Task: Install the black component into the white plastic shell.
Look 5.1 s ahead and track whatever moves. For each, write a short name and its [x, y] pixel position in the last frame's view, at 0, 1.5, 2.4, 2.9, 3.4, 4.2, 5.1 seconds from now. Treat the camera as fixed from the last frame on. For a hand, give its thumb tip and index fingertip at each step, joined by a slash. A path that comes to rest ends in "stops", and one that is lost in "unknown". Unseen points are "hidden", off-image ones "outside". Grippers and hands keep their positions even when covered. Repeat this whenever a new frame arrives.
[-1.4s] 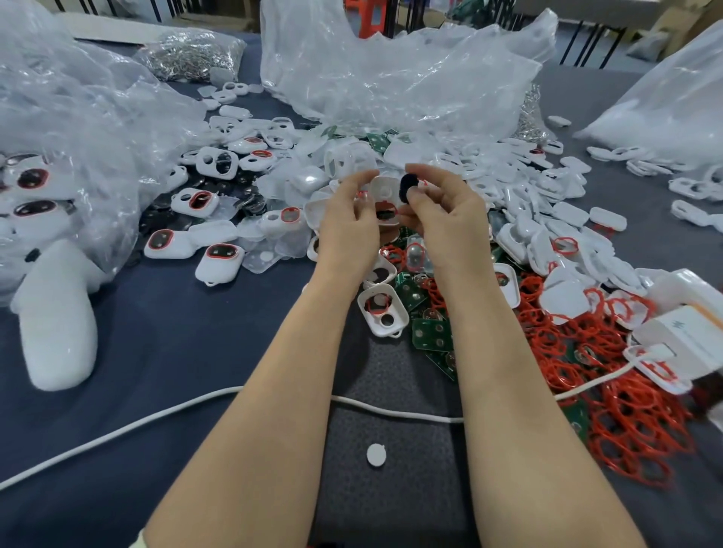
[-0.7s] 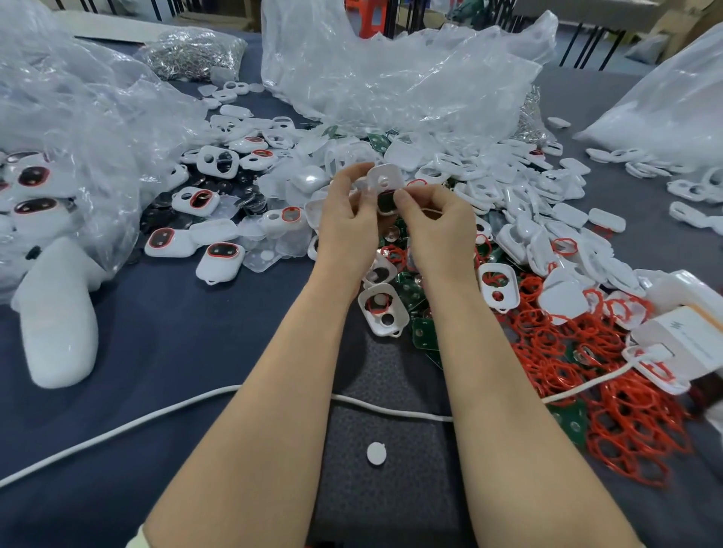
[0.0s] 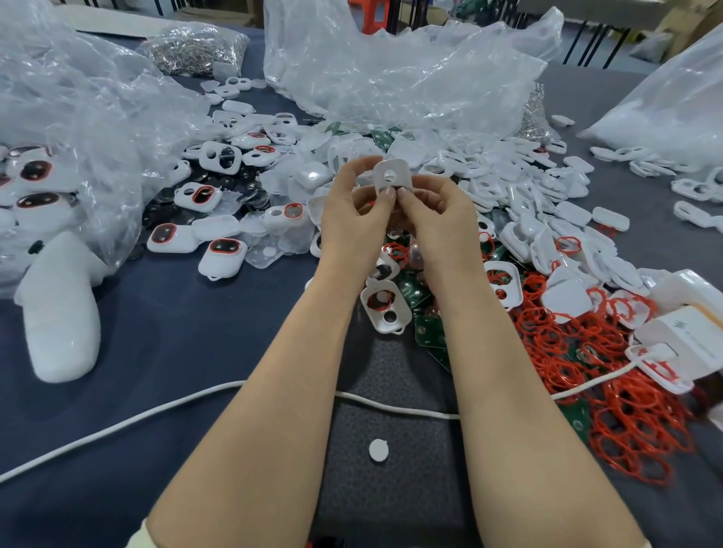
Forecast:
white plastic shell with red trim: [391, 181] [385, 196] [390, 198] [397, 211] [390, 200] [397, 198] [403, 199]
black oval component: hidden hidden [393, 184] [404, 194] [390, 187] [399, 185] [403, 182]
left hand: [391, 188]/[385, 163] [367, 177]/[368, 175] [376, 181]/[387, 182] [396, 198]/[400, 194] [386, 187]/[396, 184] [388, 186]/[388, 191] [389, 181]/[409, 181]
right hand: [397, 192]/[403, 182] [413, 199]/[394, 191] [403, 189]/[403, 180] [400, 197]/[400, 186] [412, 196]/[401, 170] [427, 177]/[414, 181] [414, 185]/[406, 179]

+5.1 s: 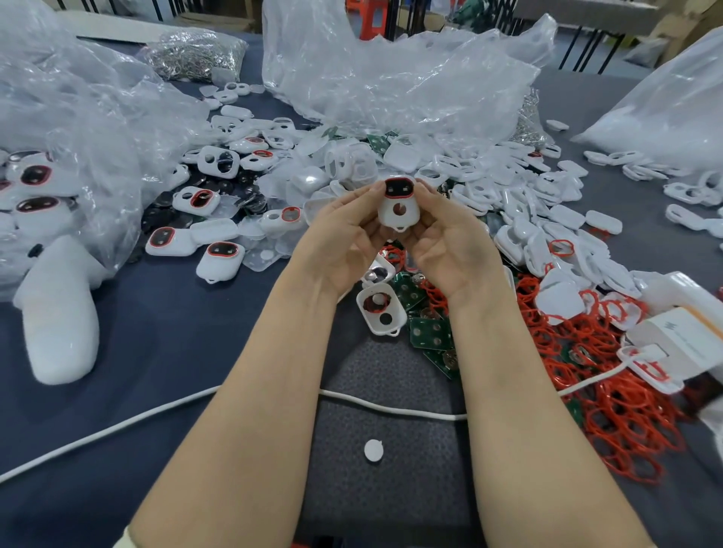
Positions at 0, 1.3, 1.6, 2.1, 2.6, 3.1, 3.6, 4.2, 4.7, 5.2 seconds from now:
white plastic shell with red trim: [399, 203] [268, 174] [289, 175] [362, 203] [369, 208] [377, 201] [379, 197] [382, 202] stops
black oval component: [399, 186] [278, 183] [290, 186] [357, 195] [366, 200] [376, 195] [376, 190] [381, 195] stops
small white round button: hidden [328, 279] [356, 248] [402, 198] [388, 202] hidden hidden hidden hidden hidden
left hand: [385, 186]/[405, 185] [268, 180]/[272, 177] [288, 182]/[280, 161] [348, 192]/[357, 180] [362, 200]/[355, 190] [369, 206]/[367, 193] [374, 215]/[367, 193] [373, 211]/[382, 187] [377, 216]/[376, 190] [377, 216]/[385, 198]
right hand: [409, 189]/[402, 183] [293, 303]/[285, 287] [308, 266]/[309, 258] [400, 195]/[409, 189] [387, 201]/[390, 193] [386, 210]/[383, 207] [383, 201]/[390, 199] [381, 210]/[389, 212] [385, 210]/[385, 210] [379, 208]/[385, 211]

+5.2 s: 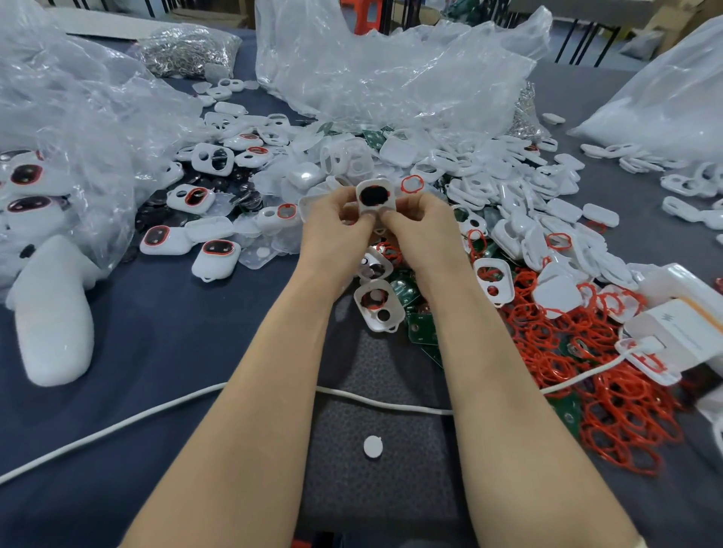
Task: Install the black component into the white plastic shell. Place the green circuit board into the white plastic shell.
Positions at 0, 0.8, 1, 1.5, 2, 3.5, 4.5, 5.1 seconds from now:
white plastic shell with red trim: [376, 201] [368, 205] [372, 206] [376, 213] [385, 220] [356, 207] [367, 212] [371, 214]
black oval component: [374, 195] [366, 198] [370, 198] [370, 204] [382, 209] [353, 199] hidden hidden
translucent silicone insert: hidden [448, 185] [419, 173] [389, 204] [386, 219] [356, 207] [367, 212] [371, 214]
green circuit board: [406, 289] [406, 289] [406, 289] [406, 289] [406, 289] [404, 287] [391, 195] [395, 202]
left hand: [373, 211]/[381, 193] [369, 218]/[369, 195] [369, 216]/[372, 199] [338, 181]/[378, 203] [368, 194]/[388, 206] [355, 206]/[353, 187] [362, 206]/[367, 196] [356, 197]/[371, 194]
right hand: [375, 204]/[382, 207] [445, 177]/[441, 173] [433, 167]/[428, 159] [408, 184]/[386, 170] [383, 198]/[378, 196] [391, 276]/[401, 275] [406, 188]/[404, 185] [410, 198]/[401, 176]

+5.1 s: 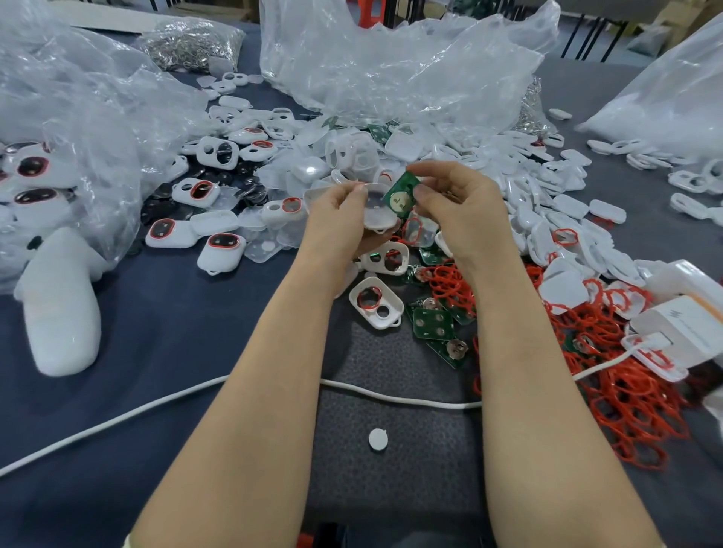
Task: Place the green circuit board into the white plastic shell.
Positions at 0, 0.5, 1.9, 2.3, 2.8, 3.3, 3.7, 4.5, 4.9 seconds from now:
white plastic shell with red trim: [376, 208] [388, 218] [258, 165] [289, 168] [369, 197] [373, 198] [370, 197] [371, 195] [376, 196]
green circuit board: [401, 195] [390, 214] [257, 164] [286, 167] [367, 190] [372, 193] [369, 191] [368, 189] hidden
white plastic back cover: hidden hidden [326, 204] [340, 193] [397, 189] [410, 192] [403, 192] [399, 183] [380, 188]
left hand: [362, 191]/[376, 188] [370, 196]/[390, 196] [256, 167]/[246, 163] [285, 167]/[280, 159] [366, 194]/[362, 179] [372, 199]/[370, 181] [370, 198]/[370, 181] [374, 197]/[367, 177] [359, 193]/[374, 177]
right hand: [416, 192]/[407, 170] [403, 198]/[388, 191] [335, 209]/[326, 187] [351, 194]/[347, 191] [400, 192]/[399, 176] [415, 188]/[407, 172] [414, 195]/[416, 179] [410, 181]/[412, 172] [387, 192]/[394, 190]

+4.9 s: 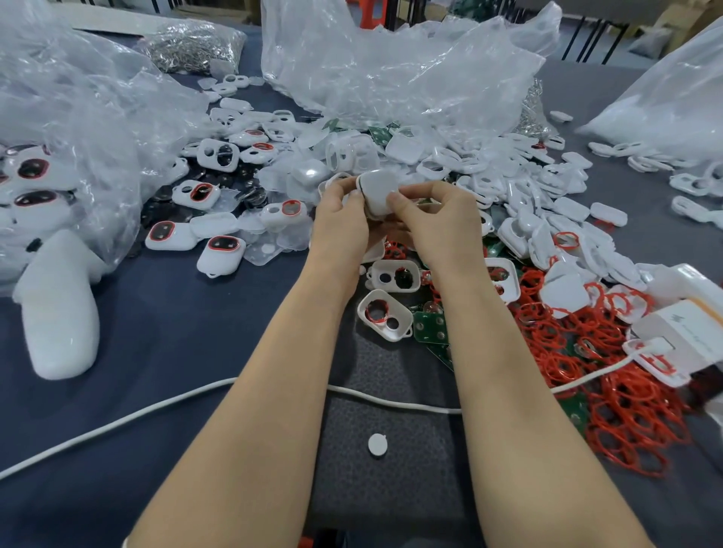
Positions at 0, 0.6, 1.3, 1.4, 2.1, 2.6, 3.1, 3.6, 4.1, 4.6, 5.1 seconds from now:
white plastic shell with red trim: [376, 199] [394, 211] [378, 189] [380, 196] [394, 199] [384, 176] [390, 184] [397, 200] [389, 193] [388, 194] [384, 190]
black oval component: hidden hidden hidden hidden hidden hidden hidden [392, 207] [382, 193] [381, 193] [378, 188]
white plastic back cover: [380, 191] [395, 208] [378, 185] [380, 192] [394, 195] [384, 172] [391, 181] hidden hidden hidden hidden
left hand: [359, 196]/[373, 180] [390, 204]/[402, 182] [371, 182]/[371, 181] [374, 187]/[375, 184] [389, 195]/[391, 183] [360, 158]/[378, 182] [375, 192]/[378, 186] [380, 194]/[393, 184] [382, 190]/[378, 178] [379, 190]/[377, 178] [379, 184]/[377, 172]
right hand: [387, 195]/[394, 193] [401, 190]/[401, 191] [386, 191]/[382, 187] [390, 185]/[385, 175] [402, 186]/[393, 182] [392, 184]/[384, 165] [383, 191]/[386, 185] [396, 187]/[392, 190] [395, 191]/[391, 184] stops

